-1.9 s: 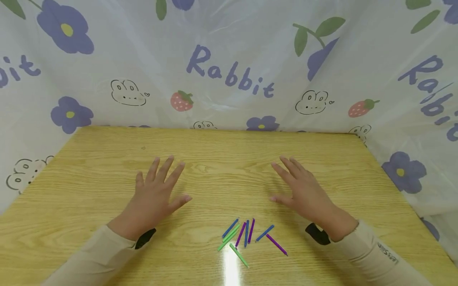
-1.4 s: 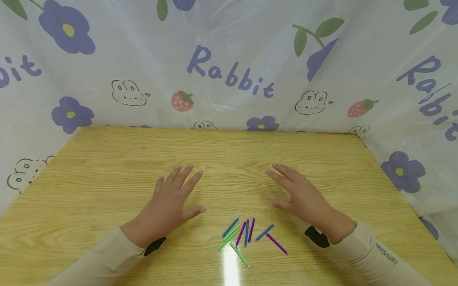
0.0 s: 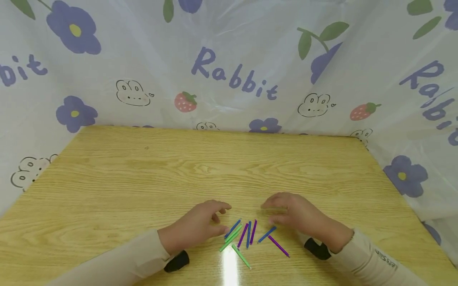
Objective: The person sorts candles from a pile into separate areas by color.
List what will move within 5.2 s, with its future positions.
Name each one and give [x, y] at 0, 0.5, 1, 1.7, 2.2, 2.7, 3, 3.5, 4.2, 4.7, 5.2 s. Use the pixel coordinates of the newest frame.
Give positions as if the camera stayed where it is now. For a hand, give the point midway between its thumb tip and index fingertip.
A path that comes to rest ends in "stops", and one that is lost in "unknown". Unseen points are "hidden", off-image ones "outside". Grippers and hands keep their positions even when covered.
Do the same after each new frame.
blue candle: [267, 234] [267, 234] [265, 236] [266, 235] [267, 232] [265, 212] [262, 199] [256, 182] [246, 168] [241, 165] [239, 159]
left hand: [224, 217] [225, 226] stops
right hand: [258, 213] [259, 224] [261, 228] [262, 231] [263, 228] [263, 210] [260, 199] [253, 182] [244, 168] [238, 166] [236, 159]

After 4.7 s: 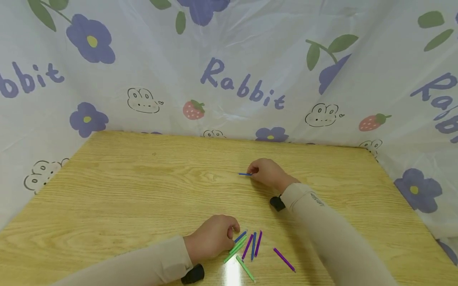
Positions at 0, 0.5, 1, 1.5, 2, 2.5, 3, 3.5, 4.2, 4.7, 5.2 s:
blue candle: [247, 174] [245, 168] stops
right hand: [244, 174] [242, 168] [243, 165] [244, 165] [244, 165] [244, 165] [244, 166] [247, 168] [248, 187] [246, 198] [247, 214]

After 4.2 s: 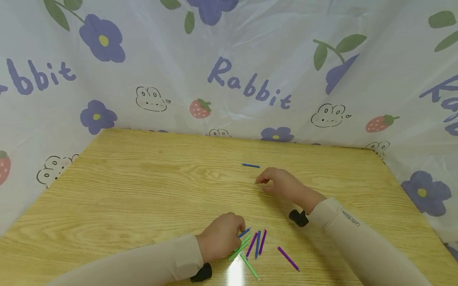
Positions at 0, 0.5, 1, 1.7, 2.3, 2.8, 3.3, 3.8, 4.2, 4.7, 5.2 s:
blue candle: [243, 234] [243, 233] [243, 234] [242, 233] [242, 233] [242, 232] [241, 232] [237, 220] [231, 205] [230, 191] [230, 181]
left hand: [235, 237] [235, 236] [234, 237] [234, 236] [235, 236] [235, 236] [234, 235] [229, 222] [224, 207] [224, 193] [223, 183]
right hand: [253, 186] [251, 197] [251, 212] [249, 232] [247, 236] [247, 238] stops

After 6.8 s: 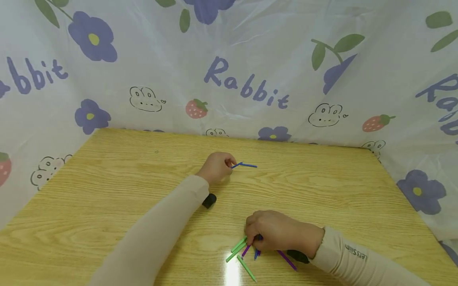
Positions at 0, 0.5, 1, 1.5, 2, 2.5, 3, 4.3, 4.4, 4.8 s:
blue candle: [236, 165] [237, 165] [239, 166] [241, 166] [244, 167] stops
left hand: [228, 167] [228, 167] [229, 167] [230, 166] [233, 166] [233, 167] [234, 167] [235, 165] stops

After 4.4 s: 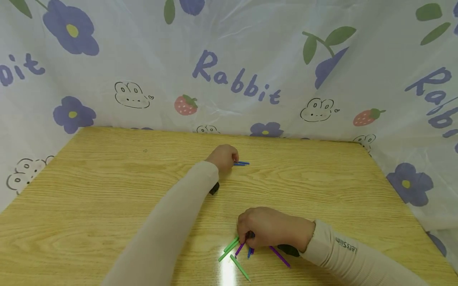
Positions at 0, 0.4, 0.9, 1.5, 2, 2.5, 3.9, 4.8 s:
left hand: [227, 161] [228, 159] [226, 167] [220, 181] [220, 204] [222, 222] [226, 238] [223, 239]

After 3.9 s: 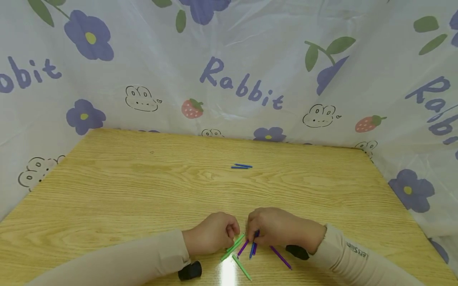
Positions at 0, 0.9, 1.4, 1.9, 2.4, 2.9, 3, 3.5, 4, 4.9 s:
blue candle: [253, 247] [250, 245] [248, 243] [249, 233] [252, 216] [251, 197] [250, 194] [247, 183] [243, 174] [241, 169]
right hand: [246, 240] [247, 241] [247, 237] [248, 229] [251, 216] [248, 197] [247, 195] [245, 184] [241, 173] [238, 169]

